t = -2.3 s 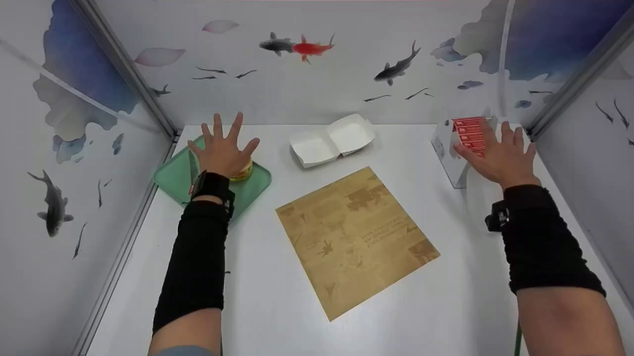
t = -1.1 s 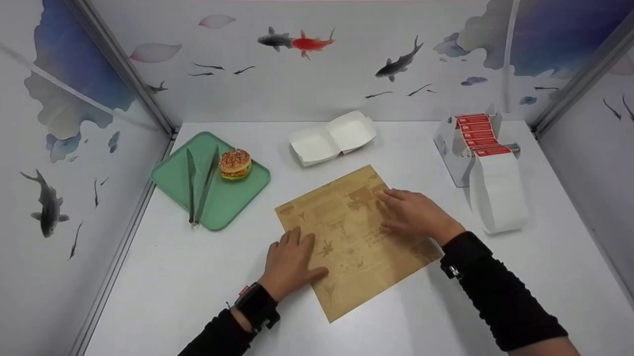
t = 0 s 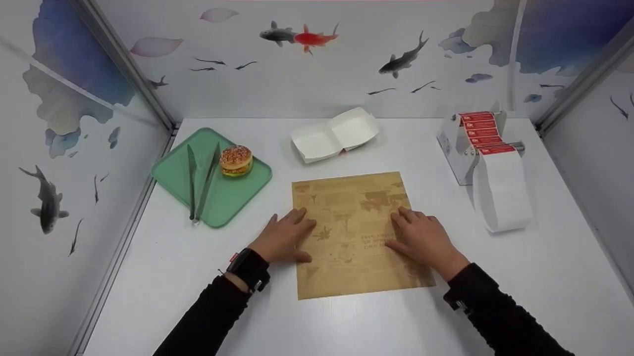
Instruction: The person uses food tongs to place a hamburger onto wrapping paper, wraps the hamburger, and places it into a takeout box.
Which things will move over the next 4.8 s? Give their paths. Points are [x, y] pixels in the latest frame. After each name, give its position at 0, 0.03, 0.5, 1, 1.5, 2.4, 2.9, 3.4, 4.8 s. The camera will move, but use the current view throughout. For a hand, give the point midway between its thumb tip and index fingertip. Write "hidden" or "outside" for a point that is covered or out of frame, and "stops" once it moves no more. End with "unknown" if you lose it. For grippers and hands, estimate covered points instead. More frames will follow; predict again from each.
green plastic tray: [211, 176] [211, 176] [211, 176] [211, 176] [211, 177] [236, 191] stops
metal food tongs: [200, 183] [200, 183] [200, 183] [200, 183] [200, 183] [200, 183] [230, 200] [222, 197] [360, 202]
left hand: [319, 241] [318, 241] [317, 238] [279, 210] [242, 213] [282, 222] [239, 200] [230, 209] [359, 224]
right hand: [395, 230] [395, 231] [396, 237] [395, 238] [396, 246] [399, 251] [395, 247] [393, 246] [351, 219]

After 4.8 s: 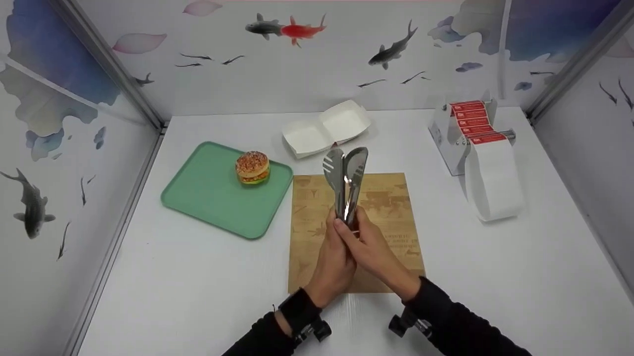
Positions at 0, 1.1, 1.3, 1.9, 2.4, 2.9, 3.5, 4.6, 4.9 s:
metal food tongs: [346, 196] [284, 200] [262, 201] [213, 192] [209, 190] [220, 185] [217, 181] [349, 215] [374, 226]
sesame bun hamburger: [253, 168] [253, 168] [253, 168] [253, 168] [250, 168] [249, 166] [246, 158] [323, 192] [342, 204]
left hand: [352, 218] [269, 224] stops
right hand: [343, 213] [323, 205] [312, 201] [286, 195] [286, 193] [286, 190] [291, 186] [380, 225] [399, 237]

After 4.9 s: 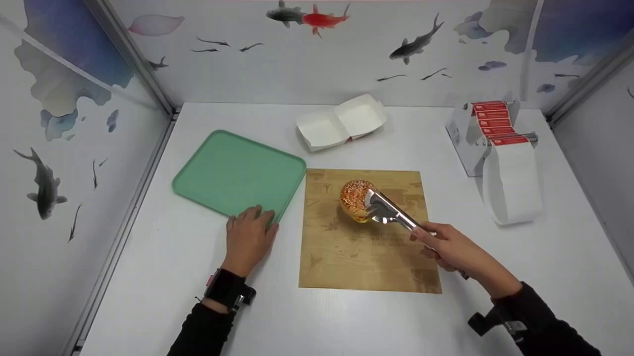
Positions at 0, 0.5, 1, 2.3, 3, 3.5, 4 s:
metal food tongs: [409, 224] [418, 234] [418, 235] [379, 204] [334, 205] [262, 191] [229, 191]
sesame bun hamburger: [359, 200] [367, 210] stops
left hand: [280, 220] [281, 219] [281, 220] [356, 221] [342, 215] [274, 199] [236, 201]
right hand: [414, 236] [422, 243] [422, 243] [378, 211] [338, 227] [371, 261] [397, 254]

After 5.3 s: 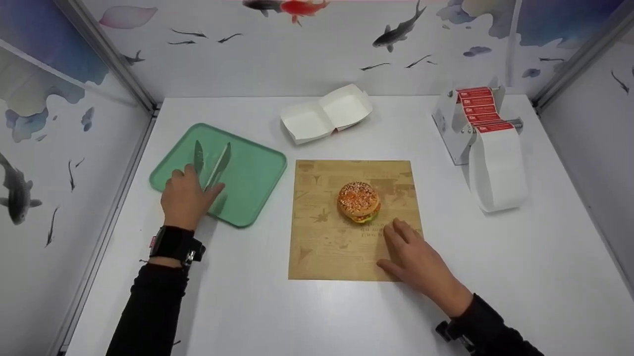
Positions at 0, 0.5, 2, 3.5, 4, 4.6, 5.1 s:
left hand: [218, 182] [294, 171] [316, 161] [366, 206] [368, 206] [364, 208] [362, 208]
right hand: [389, 245] [400, 251] [400, 253] [411, 272] [418, 266] [387, 215] [372, 196]

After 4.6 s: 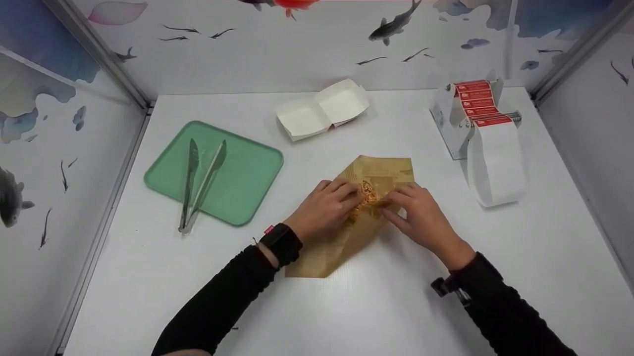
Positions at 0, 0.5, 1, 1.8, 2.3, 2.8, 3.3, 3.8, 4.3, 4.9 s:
right hand: [385, 212] [369, 193] [365, 200] [367, 205] [376, 200] [418, 174] [413, 178] [400, 164] [397, 167] [377, 177]

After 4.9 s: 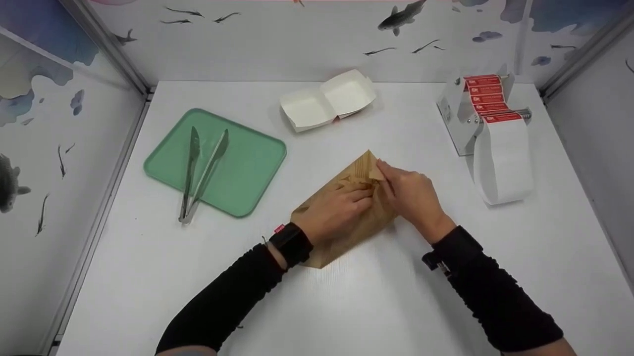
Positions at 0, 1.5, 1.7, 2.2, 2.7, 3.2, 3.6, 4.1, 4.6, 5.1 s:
left hand: [371, 207] [370, 208] [369, 208] [367, 208] [365, 207] [360, 205] [351, 163] stops
right hand: [383, 171] [406, 195] [408, 198] [417, 203] [376, 197] [364, 199] [362, 206] [366, 211] [366, 215] [366, 216]

